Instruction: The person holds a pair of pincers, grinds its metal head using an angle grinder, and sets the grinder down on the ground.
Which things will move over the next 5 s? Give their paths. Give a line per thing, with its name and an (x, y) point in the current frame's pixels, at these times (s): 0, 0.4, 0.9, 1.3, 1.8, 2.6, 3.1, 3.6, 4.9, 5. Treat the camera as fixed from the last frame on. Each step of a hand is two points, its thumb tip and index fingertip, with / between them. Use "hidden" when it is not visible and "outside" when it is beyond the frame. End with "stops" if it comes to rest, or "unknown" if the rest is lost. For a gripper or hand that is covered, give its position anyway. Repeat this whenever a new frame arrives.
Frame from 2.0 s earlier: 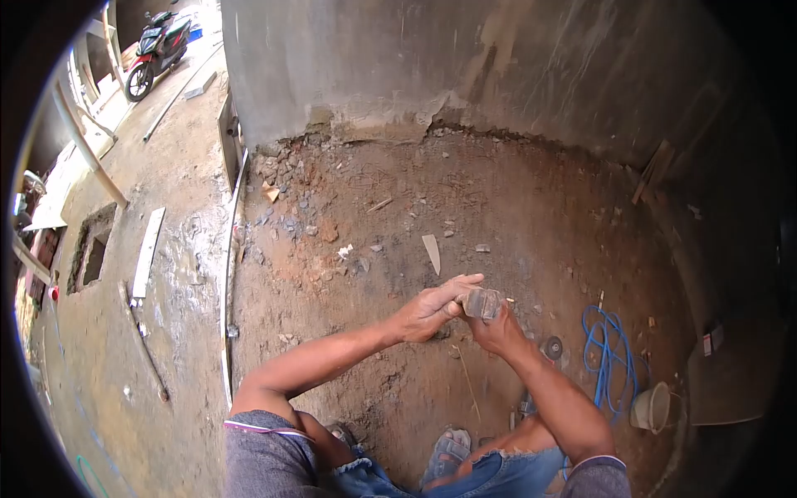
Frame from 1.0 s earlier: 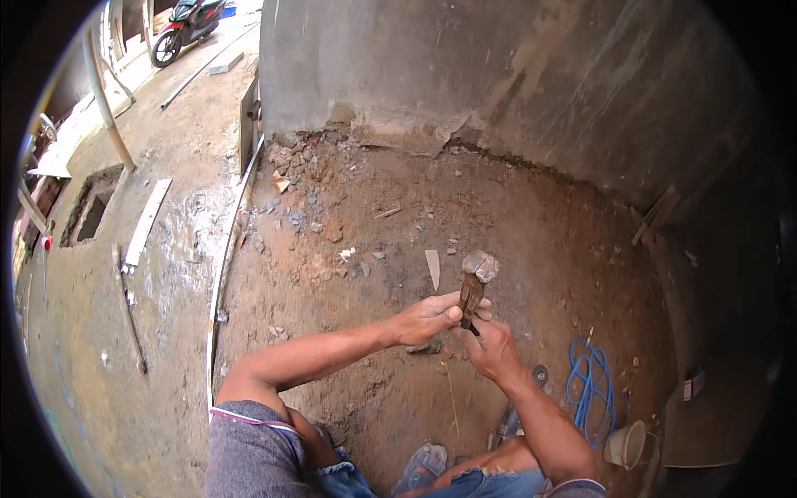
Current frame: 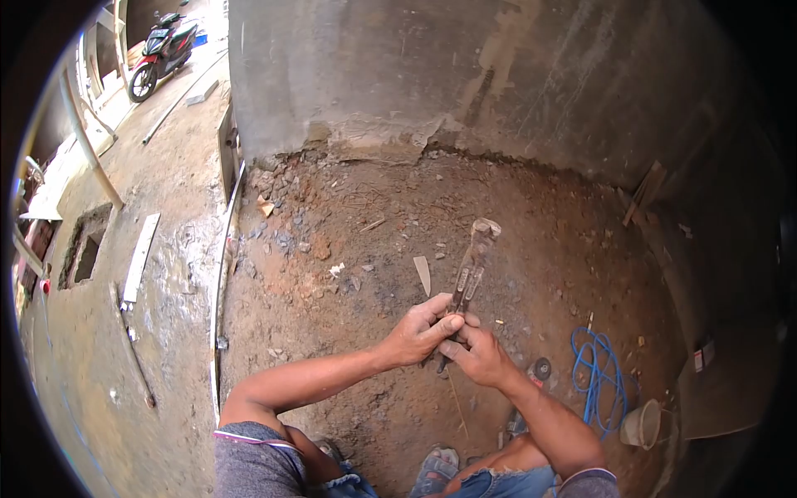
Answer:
metal pincers with black handles: (470, 274) (478, 262) (498, 303) (507, 325) (491, 342) (478, 305) (480, 332) (485, 326) (419, 338) (423, 342)
left hand: (460, 320)/(470, 311) (440, 296)/(443, 284) (455, 326)/(454, 310) (461, 340)/(460, 336) (447, 354)/(453, 351) (463, 337)/(472, 324) (469, 346)/(482, 343) (470, 345)/(485, 342) (432, 358)/(434, 356) (437, 362)/(440, 363)
right hand: (444, 347)/(439, 328) (488, 309)/(489, 299) (520, 298)/(522, 285) (528, 295)/(529, 278) (538, 295)/(536, 278) (494, 327)/(496, 317) (466, 345)/(462, 338) (477, 338)/(472, 328) (441, 397)/(437, 386) (445, 400)/(437, 389)

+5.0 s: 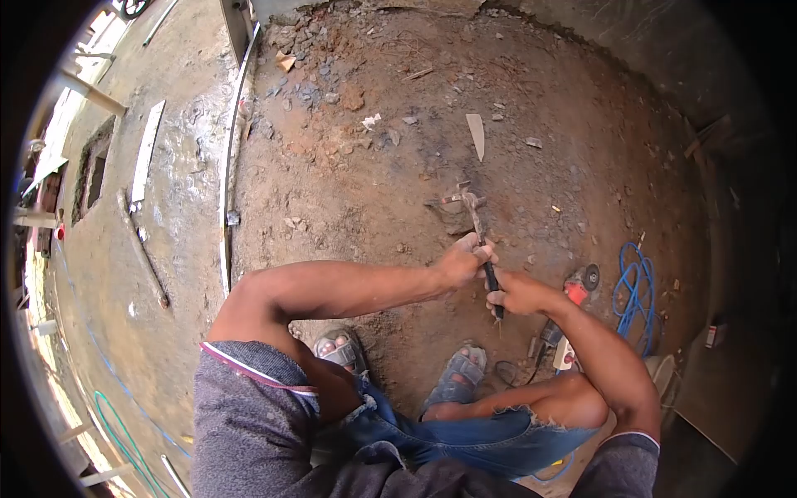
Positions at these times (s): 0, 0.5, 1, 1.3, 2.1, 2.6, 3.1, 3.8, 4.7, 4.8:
metal pincers with black handles: (476, 218) (485, 227) (453, 244) (451, 245) (470, 233) (458, 228) (449, 224) (463, 231) (564, 228) (569, 231)
left hand: (491, 248)/(493, 249) (489, 252)/(493, 258) (459, 268)/(468, 262) (457, 271)/(466, 265) (472, 258)/(481, 255) (462, 251)/(473, 250) (452, 246)/(465, 242) (466, 258)/(475, 253) (520, 265)/(516, 253) (529, 271)/(525, 258)
right hand: (491, 298)/(483, 281) (476, 300)/(475, 284) (464, 317)/(464, 298) (463, 317)/(463, 302) (477, 307)/(477, 291) (468, 305)/(470, 290) (462, 302)/(466, 284) (471, 305)/(474, 286) (561, 305)/(539, 303) (562, 307)/(539, 304)

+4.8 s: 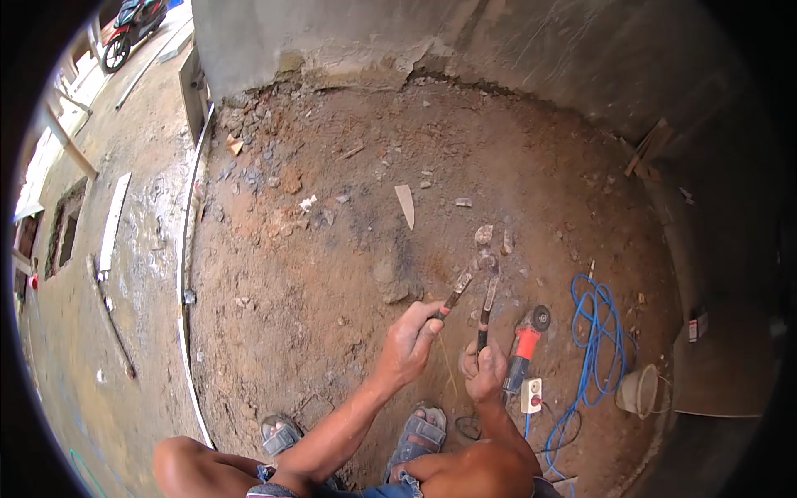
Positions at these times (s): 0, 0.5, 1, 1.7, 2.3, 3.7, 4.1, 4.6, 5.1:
metal pincers with black handles: (482, 275) (483, 303) (480, 299) (476, 282) (476, 282) (478, 326) (472, 331) stops
left hand: (442, 320)/(441, 310) (463, 340)/(465, 332) (464, 340)/(463, 330) (455, 335)/(456, 325) (454, 334)/(457, 325) (442, 335)/(447, 324) (449, 342)/(451, 330) stops
right hand: (491, 349)/(470, 352) (482, 357)/(461, 359) (471, 355)/(461, 336) (461, 355)/(455, 337) (456, 355)/(450, 341) (467, 352)/(470, 340) (458, 356)/(458, 342) (448, 360)/(451, 342) (447, 360)/(450, 340)

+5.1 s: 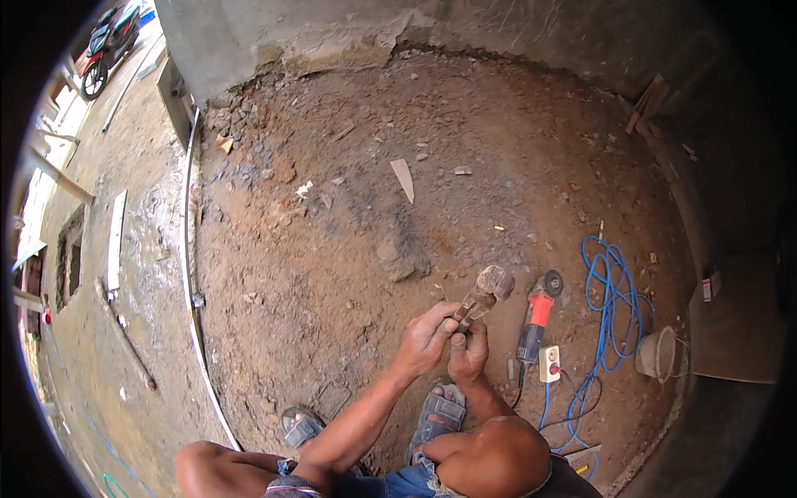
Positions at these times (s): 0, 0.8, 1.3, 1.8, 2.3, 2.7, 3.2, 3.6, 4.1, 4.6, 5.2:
metal pincers with black handles: (477, 304) (437, 274) (403, 267) (396, 259) stops
red and black angle grinder: (539, 312) (539, 312) (539, 312) (539, 312) (539, 312) (542, 309) (535, 317) (500, 329) (494, 327) (502, 325) (497, 315)
left hand: (455, 320)/(461, 308) (386, 288)/(381, 282) (386, 304)/(371, 289) (350, 264)/(346, 263) (361, 258)/(355, 255) (350, 266)/(347, 254) (473, 333)/(468, 327) (503, 324)/(507, 325) (494, 323)/(492, 317) (505, 325)/(499, 321) (499, 310)/(496, 315)
right hand: (456, 336)/(458, 316) (465, 340)/(464, 339) (411, 331)/(407, 334) (411, 320)/(407, 324) (400, 328)/(402, 322) (521, 325)/(546, 315) (525, 331)/(540, 327) (511, 355)/(493, 342) (497, 359)/(485, 337) (482, 355)/(507, 337) (483, 338)/(507, 326)

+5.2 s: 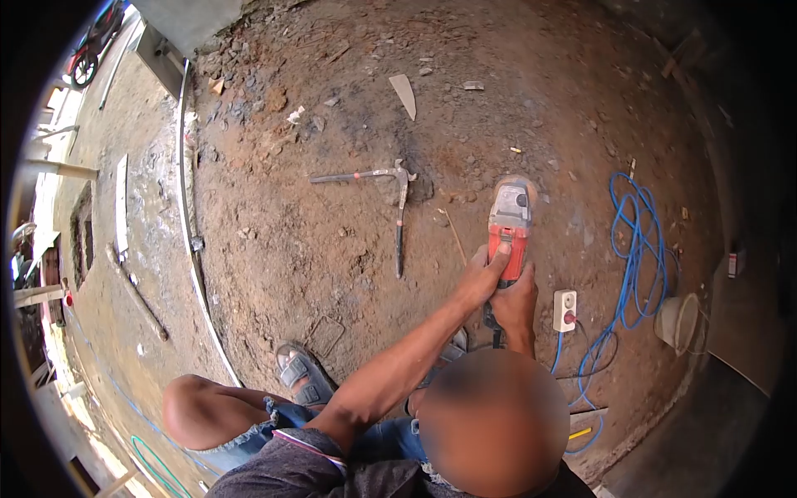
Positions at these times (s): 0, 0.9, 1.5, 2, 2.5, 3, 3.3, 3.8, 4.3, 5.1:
left hand: (505, 244)/(504, 249) (498, 229)/(491, 255) (501, 238)/(493, 251) (499, 227)/(492, 252) (507, 241)/(510, 238) (495, 246)/(510, 243) (473, 225)/(506, 237) (469, 228)/(500, 247) (467, 222)/(501, 238) (477, 225)/(508, 244)
right hand: (485, 276)/(516, 264) (483, 265)/(509, 256) (484, 266)/(512, 257) (482, 265)/(510, 255) (484, 269)/(515, 252) (503, 288)/(500, 251) (485, 284)/(502, 248) (485, 294)/(477, 273) (480, 301)/(478, 278) (484, 303)/(477, 282)

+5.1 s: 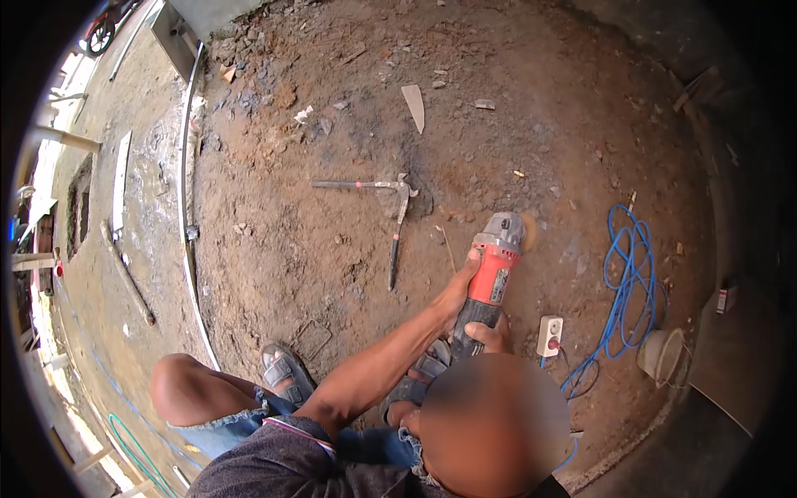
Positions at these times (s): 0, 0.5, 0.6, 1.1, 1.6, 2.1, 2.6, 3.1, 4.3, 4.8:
metal pincers with black handles: (397, 190) (397, 190) (397, 190) (397, 190) (397, 190) (397, 190) (397, 190) (397, 190) (368, 165) (366, 202)
red and black angle grinder: (492, 278) (492, 279) (491, 278) (504, 272) (507, 279) (497, 280) (504, 272) (506, 276) (481, 251) (431, 271)
left hand: (473, 250)/(501, 271) (473, 255)/(497, 272) (473, 254)/(499, 270) (506, 274)/(509, 270) (490, 262)/(510, 278) (479, 248)/(504, 263) (514, 280)/(512, 266) (432, 256)/(404, 236) (365, 215)/(364, 203) (366, 250)/(366, 235)
right hand: (471, 328)/(467, 306) (471, 334)/(468, 301) (469, 334)/(471, 298) (495, 324)/(474, 307) (489, 334)/(478, 307) (475, 336)/(475, 299) (486, 319)/(487, 296) (492, 303)/(498, 278) (478, 284)/(459, 268) (422, 319)/(425, 278)

